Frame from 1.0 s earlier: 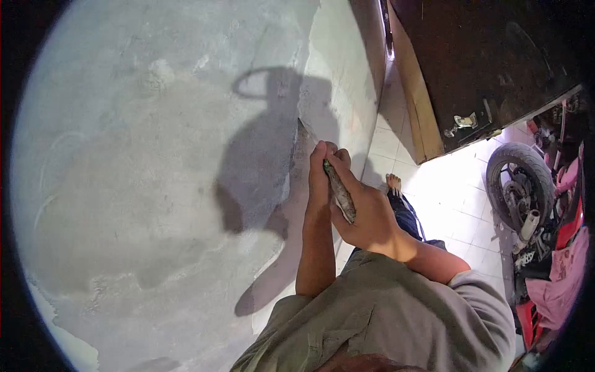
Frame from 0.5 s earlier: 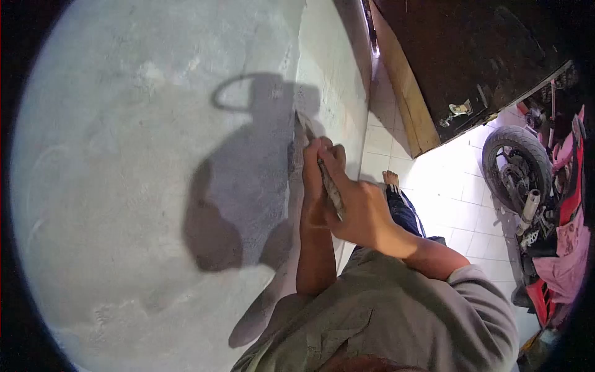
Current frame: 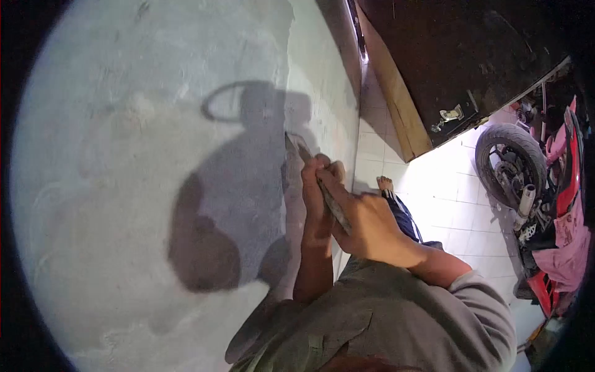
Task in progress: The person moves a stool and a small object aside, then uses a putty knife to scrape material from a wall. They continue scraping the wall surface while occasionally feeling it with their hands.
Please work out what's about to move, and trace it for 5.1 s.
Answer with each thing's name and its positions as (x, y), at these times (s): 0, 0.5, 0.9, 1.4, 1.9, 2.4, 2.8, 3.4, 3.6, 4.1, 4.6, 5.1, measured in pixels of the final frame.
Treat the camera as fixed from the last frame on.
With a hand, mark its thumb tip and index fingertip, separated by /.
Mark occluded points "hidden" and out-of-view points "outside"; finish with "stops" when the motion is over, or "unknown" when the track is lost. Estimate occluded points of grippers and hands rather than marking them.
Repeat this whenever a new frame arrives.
putty knife with green handle: (319, 180) (326, 173) (323, 159) (319, 148) (319, 150) (345, 195) (334, 253) (354, 284) (385, 271) (390, 292) outside outside
left hand: (308, 156)/(317, 164) (312, 146)/(324, 155) (313, 140)/(324, 151) (310, 136)/(322, 146) (309, 130)/(320, 144) (326, 171)/(344, 173) (329, 239)/(336, 236) (335, 276)/(338, 274) (355, 278)/(362, 272) (370, 294)/(397, 282) (358, 321)/(365, 314) (343, 351)/(349, 342)
right hand: (336, 223)/(325, 167) (343, 214)/(332, 156) (333, 213)/(331, 148) (334, 197)/(327, 138) (341, 196)/(327, 138) (368, 232)/(353, 182) (352, 279)/(340, 247) (382, 292)/(365, 275) (411, 275)/(393, 263) (392, 265)/(409, 280) outside/(350, 368) outside/(318, 363)

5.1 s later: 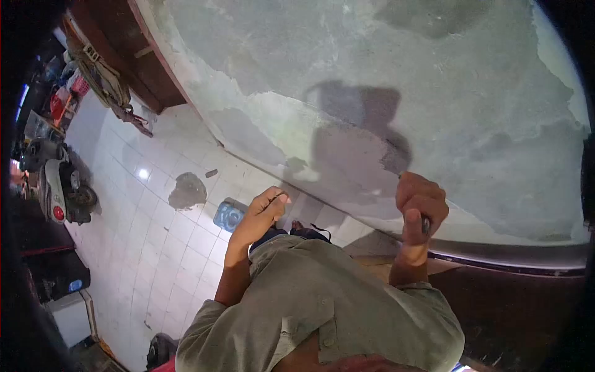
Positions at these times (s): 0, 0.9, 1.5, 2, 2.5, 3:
putty knife with green handle: (405, 186) (411, 190) (415, 196) (382, 204) (342, 207) (421, 209)
left hand: (286, 196)/(290, 203) (307, 210)/(306, 215) (317, 214)/(315, 217) (314, 210)/(313, 213) (316, 202)/(334, 179) (355, 206)/(361, 195)
right hand: (407, 211)/(407, 214) (420, 210)/(417, 215) (420, 203)/(414, 212) (375, 204)/(381, 213) (336, 212)/(335, 194) (430, 216)/(421, 226)

